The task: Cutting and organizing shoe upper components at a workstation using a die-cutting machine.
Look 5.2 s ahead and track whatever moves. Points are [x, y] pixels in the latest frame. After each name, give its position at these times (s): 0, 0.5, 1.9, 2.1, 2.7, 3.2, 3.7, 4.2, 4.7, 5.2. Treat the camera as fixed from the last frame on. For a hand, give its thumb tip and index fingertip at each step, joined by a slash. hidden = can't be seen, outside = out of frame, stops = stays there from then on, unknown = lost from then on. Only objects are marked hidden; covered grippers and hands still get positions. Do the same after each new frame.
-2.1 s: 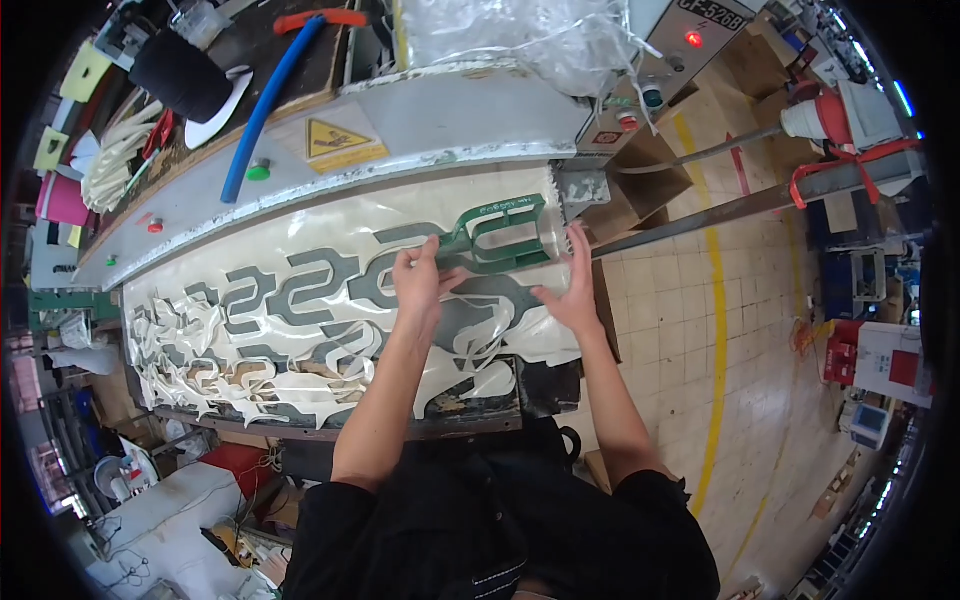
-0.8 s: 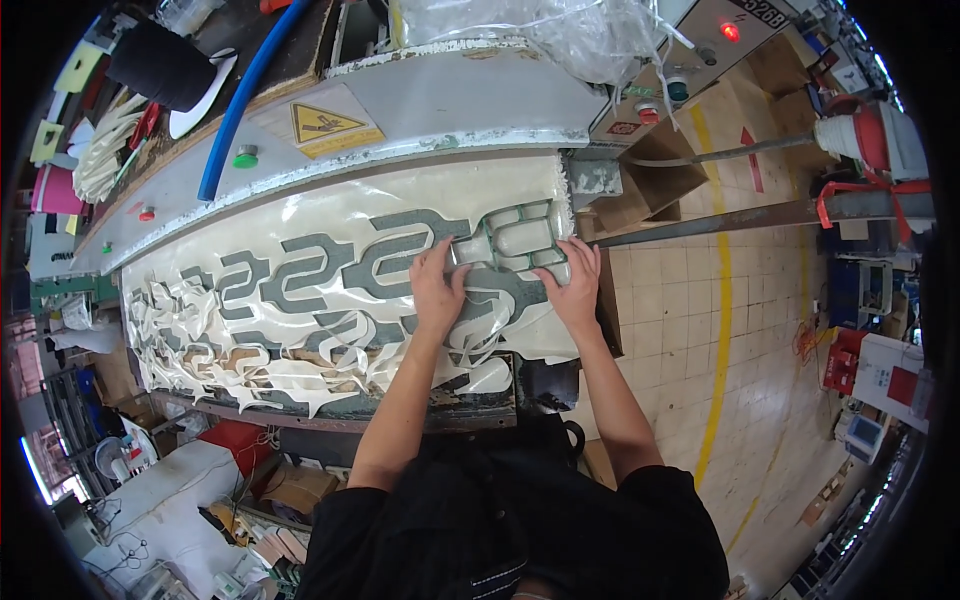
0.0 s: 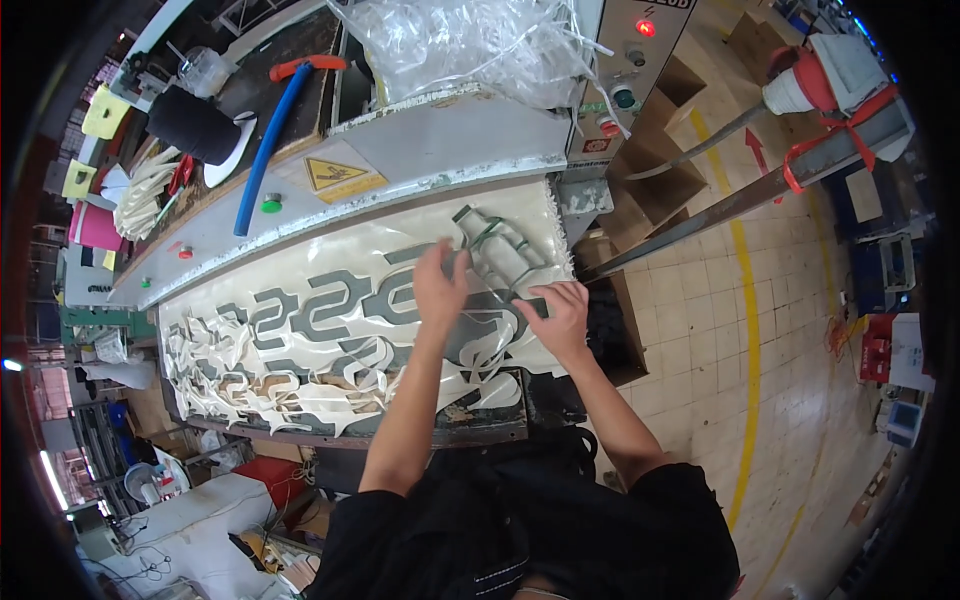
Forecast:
large fork-shaped green cutting die: [502, 253] [499, 248] [500, 265] [502, 257] [511, 254] [507, 255] [509, 252] [488, 338] [145, 260] [154, 170]
left hand: [464, 253]/[446, 235] [466, 263]/[444, 230] [459, 293]/[442, 263] [463, 284]/[444, 255] [465, 288]/[451, 260] [466, 292]/[453, 265] [471, 290]/[456, 262] [451, 368]/[442, 334] [174, 311]/[149, 312] [172, 194]/[162, 200]
right hand: [518, 300]/[533, 284] [505, 299]/[536, 252] [531, 294]/[524, 254] [532, 286]/[530, 259] [536, 278]/[551, 246] [538, 275]/[550, 244] [540, 273]/[553, 242] [525, 366]/[532, 342] [469, 460]/[457, 443] [428, 458]/[426, 439]

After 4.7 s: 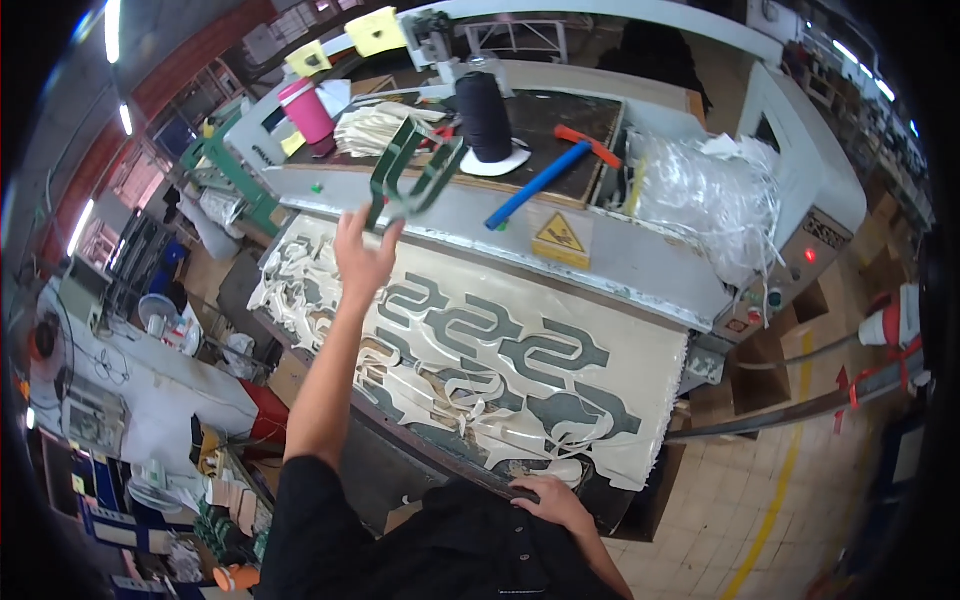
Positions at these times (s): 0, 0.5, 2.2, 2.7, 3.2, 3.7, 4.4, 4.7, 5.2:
large fork-shaped green cutting die: [411, 172] [453, 119] hidden hidden hidden hidden hidden hidden hidden
small curved green cutting die: hidden hidden [288, 571] [288, 571] [288, 571] [288, 571] [277, 558] [278, 554] [277, 530]
left hand: [401, 224]/[379, 206] [434, 149]/[421, 145] [307, 568]/[291, 581] [314, 569]/[292, 584] [314, 570]/[291, 583] [288, 565]/[273, 582] [282, 564]/[279, 569] [286, 551]/[278, 556] [284, 525]/[285, 539]
right hand: [516, 500]/[515, 482] [474, 483]/[484, 468] [452, 457]/[447, 433] [446, 458]/[436, 434] [445, 456]/[433, 433] [444, 460]/[431, 436] [432, 460]/[424, 439] [433, 463]/[426, 440] [400, 468]/[395, 444]

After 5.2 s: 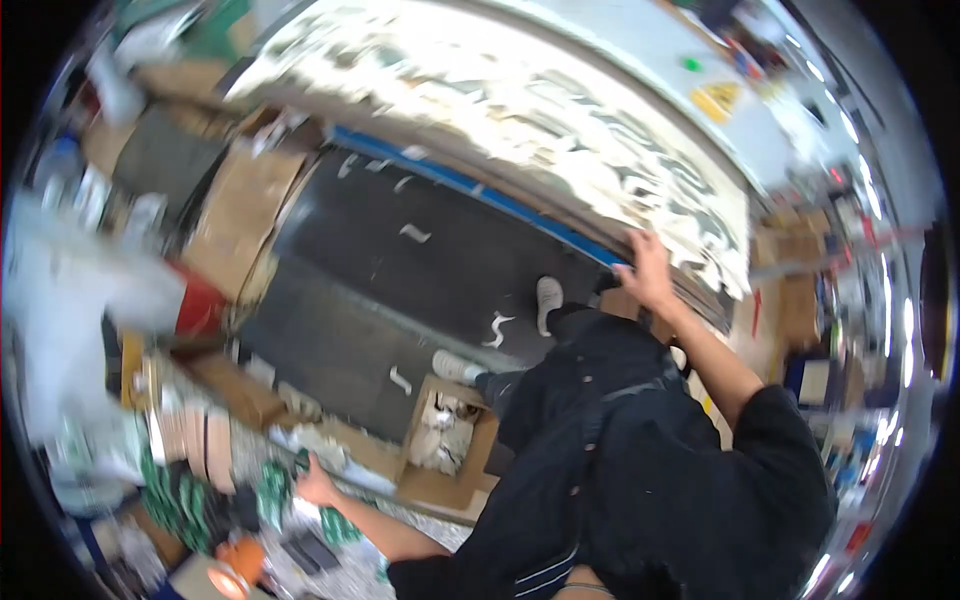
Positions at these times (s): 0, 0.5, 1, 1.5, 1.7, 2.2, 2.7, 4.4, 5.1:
small curved green cutting die: [302, 465] [643, 251] [745, 200] [737, 191] [738, 195] [704, 176] [348, 107] [86, 93] hidden
left hand: [314, 451]/[317, 475] [644, 267]/[634, 251] [656, 205]/[650, 198] [649, 202]/[648, 206] [652, 202]/[650, 206] [683, 184]/[671, 171] [326, 91]/[361, 104] [76, 105]/[85, 93] unknown
right hand: [618, 266]/[627, 231] [636, 273]/[650, 220] [744, 190]/[753, 197] [732, 199]/[747, 182] [736, 204]/[748, 183] [712, 196]/[711, 148] [391, 104]/[381, 58] [116, 75]/[116, 75] [125, 80]/[127, 77]

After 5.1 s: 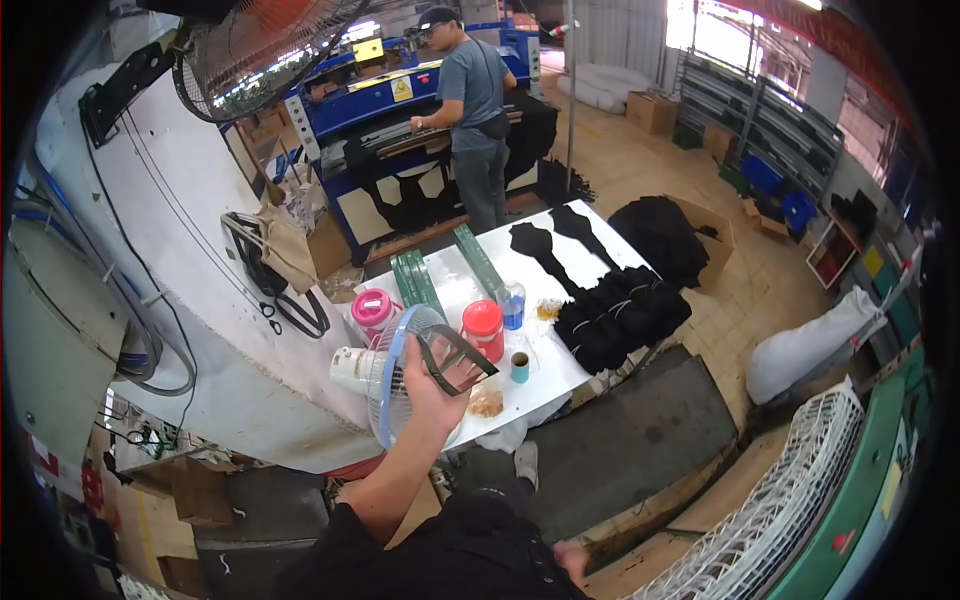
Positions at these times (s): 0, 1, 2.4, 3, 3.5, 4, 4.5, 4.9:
small curved green cutting die: [454, 358] [557, 217] [587, 402] [582, 425] [518, 406] [534, 347] [539, 347] [537, 327]
left hand: [403, 335]/[448, 332] [570, 216]/[546, 206] [606, 391]/[569, 399] [602, 419]/[567, 416] [482, 412]/[501, 387] [525, 340]/[519, 339] [523, 337]/[525, 339] [534, 321]/[535, 327]
right hand: [573, 540]/[574, 546] [648, 395]/[647, 399] [639, 425]/[645, 426] [605, 437]/[607, 436] [548, 389]/[549, 388] [567, 394]/[572, 398] [582, 353]/[596, 357] [590, 350]/[600, 356]

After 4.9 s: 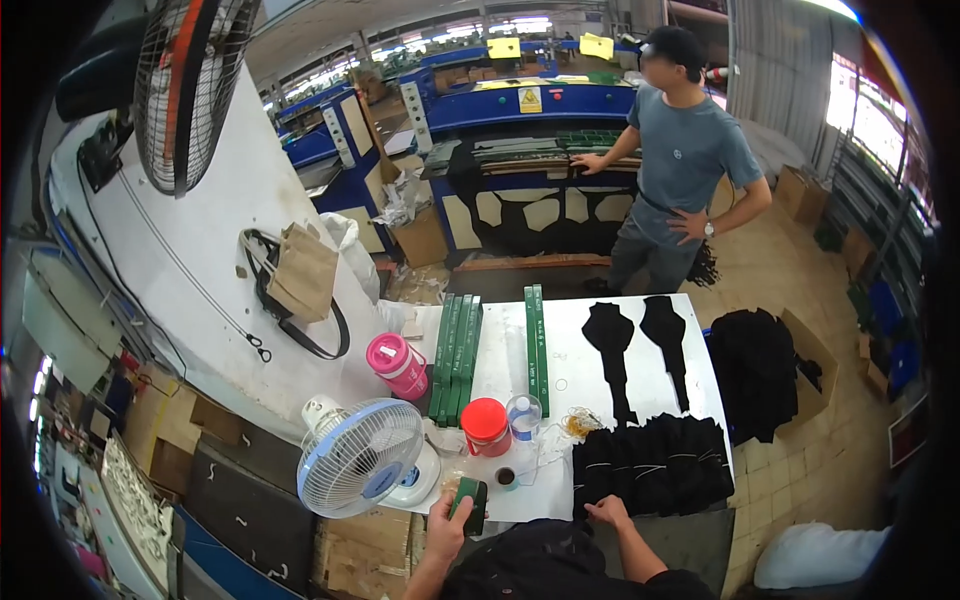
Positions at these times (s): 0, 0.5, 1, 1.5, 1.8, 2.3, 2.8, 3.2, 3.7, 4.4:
small curved green cutting die: [470, 504] [469, 534] [450, 559] [435, 576] [443, 464] [430, 348] [464, 366] [413, 570] hidden hidden
left hand: [467, 498]/[470, 501] [466, 532]/[470, 538] [452, 591]/[438, 592] [459, 576]/[442, 572] [476, 481]/[450, 463] [465, 350]/[393, 347] [499, 389]/[462, 371] [436, 581]/[417, 571] outside [233, 561]/[246, 572]
right hand: [582, 505]/[592, 514] [582, 482]/[597, 501] [577, 482]/[596, 497] [576, 482]/[595, 500] [576, 483]/[592, 503] [580, 490]/[589, 506] [579, 492]/[593, 506] [555, 513]/[566, 515] [470, 565]/[481, 555] [281, 532]/[290, 527]

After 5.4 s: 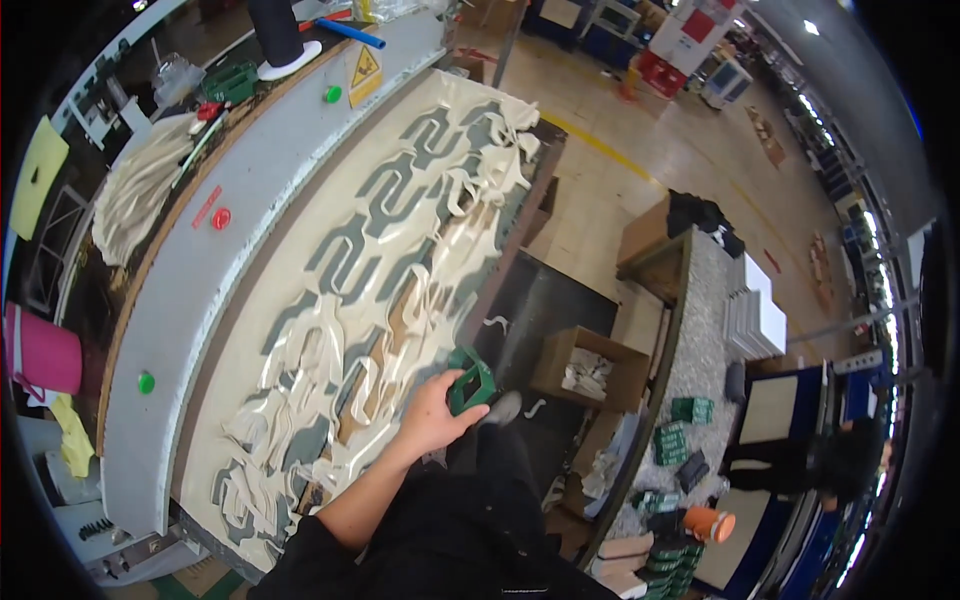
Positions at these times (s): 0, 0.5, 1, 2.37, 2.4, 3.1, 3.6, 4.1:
small curved green cutting die: [470, 381] [489, 114] [457, 75] [462, 83] stops
left hand: [485, 410]/[466, 377] [497, 131]/[475, 116] [471, 93]/[449, 80] [474, 96]/[464, 93] stops
right hand: [544, 517]/[538, 521] [628, 246]/[627, 253] [534, 92]/[531, 88] [476, 92]/[463, 77] stops

